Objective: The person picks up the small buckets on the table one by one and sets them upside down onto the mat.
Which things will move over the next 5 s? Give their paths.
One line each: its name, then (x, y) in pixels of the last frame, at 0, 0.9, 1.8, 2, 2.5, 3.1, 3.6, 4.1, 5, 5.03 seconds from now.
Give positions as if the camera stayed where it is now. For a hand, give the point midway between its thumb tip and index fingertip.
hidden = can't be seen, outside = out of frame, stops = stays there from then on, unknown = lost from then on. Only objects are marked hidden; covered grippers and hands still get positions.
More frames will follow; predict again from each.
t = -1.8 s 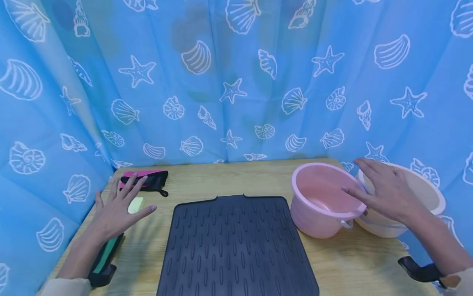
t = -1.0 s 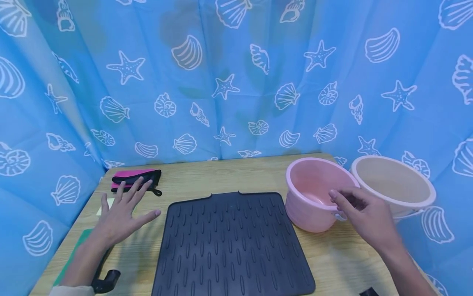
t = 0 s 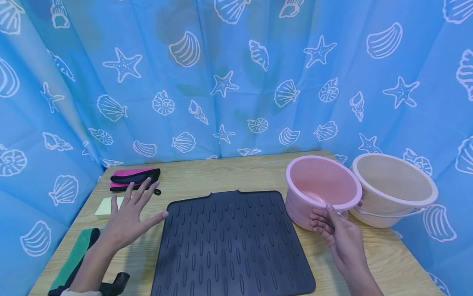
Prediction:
small pink bucket: (321, 192) (321, 190) (288, 189) (280, 185) (255, 180) (230, 180) (211, 183) (205, 185) (181, 186) (181, 186)
right hand: (321, 205) (325, 202) (323, 197) (316, 195) (294, 188) (271, 186) (255, 190) (247, 189) (245, 206) (245, 206)

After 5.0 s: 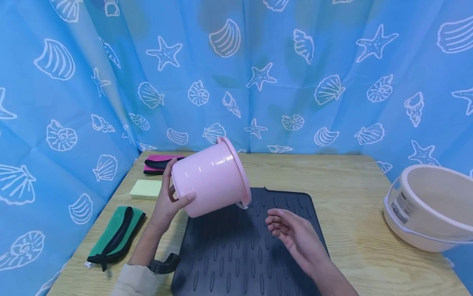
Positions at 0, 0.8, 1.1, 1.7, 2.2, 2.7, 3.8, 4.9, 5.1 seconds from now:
small pink bucket: (211, 179) (205, 185) (201, 186) (192, 188) (186, 187) (189, 188) (174, 182) (194, 192) (196, 193)
left hand: (192, 175) (187, 175) (185, 175) (182, 174) (177, 172) (182, 171) (174, 164) (195, 168) (198, 170)
right hand: (275, 208) (290, 222) (294, 226) (302, 234) (305, 239) (306, 249) (306, 261) stops

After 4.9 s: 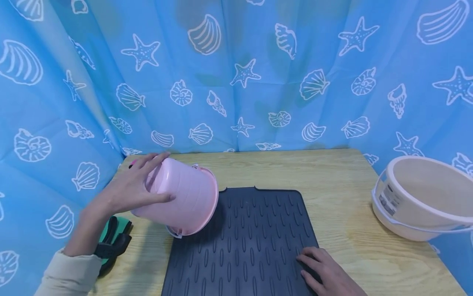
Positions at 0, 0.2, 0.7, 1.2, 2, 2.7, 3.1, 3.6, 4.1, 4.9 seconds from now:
small pink bucket: (178, 197) (181, 197) (188, 198) (195, 200) (200, 200) stops
left hand: (178, 172) (181, 174) (191, 173) (202, 173) (214, 173) (222, 176) (225, 177) (228, 177) (232, 173) (243, 219)

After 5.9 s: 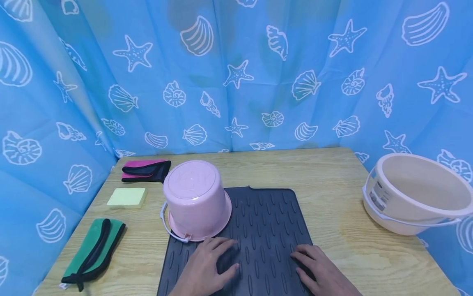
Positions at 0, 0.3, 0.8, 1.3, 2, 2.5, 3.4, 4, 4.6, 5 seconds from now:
small beige bucket with white handle: (415, 193) (415, 193) (415, 193) (415, 193) (415, 193) (419, 194) (375, 180) (349, 176) (325, 179) (316, 178)
left hand: (241, 248) (241, 253) (242, 258) stops
right hand: (293, 258) (296, 253) (338, 219) (394, 204) (422, 207) (433, 215) (401, 203) (376, 195) (356, 197) (348, 195)

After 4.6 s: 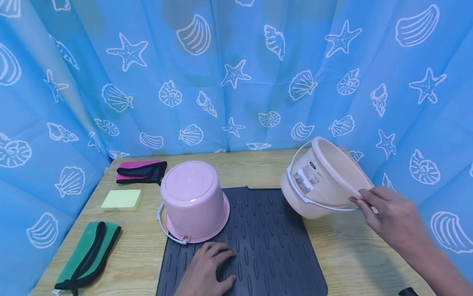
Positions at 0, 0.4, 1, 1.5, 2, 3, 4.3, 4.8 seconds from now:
small beige bucket with white handle: (324, 178) (314, 178) (301, 178) (295, 178) (293, 177) (287, 177) (281, 176) (277, 174)
left hand: (240, 261) (241, 261) (241, 260) (240, 252) (250, 223) (263, 172) (261, 165) (260, 161)
right hand: (354, 195) (346, 194) (334, 193) (329, 195) (327, 193) (319, 192) (310, 195) (314, 202)

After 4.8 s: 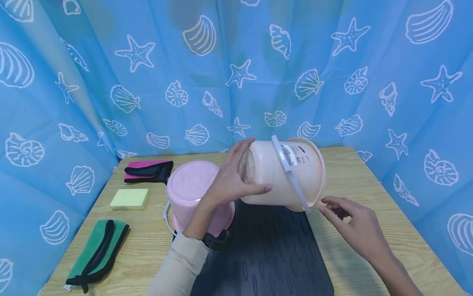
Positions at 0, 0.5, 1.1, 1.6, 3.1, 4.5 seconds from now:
small beige bucket with white handle: (282, 174) (282, 176) (280, 178) (279, 179) (276, 186) (274, 190)
left hand: (265, 161) (266, 161) (266, 162) (268, 162) (272, 167) (276, 170)
right hand: (320, 203) (313, 224) (304, 242) (302, 249) (299, 255) (300, 254)

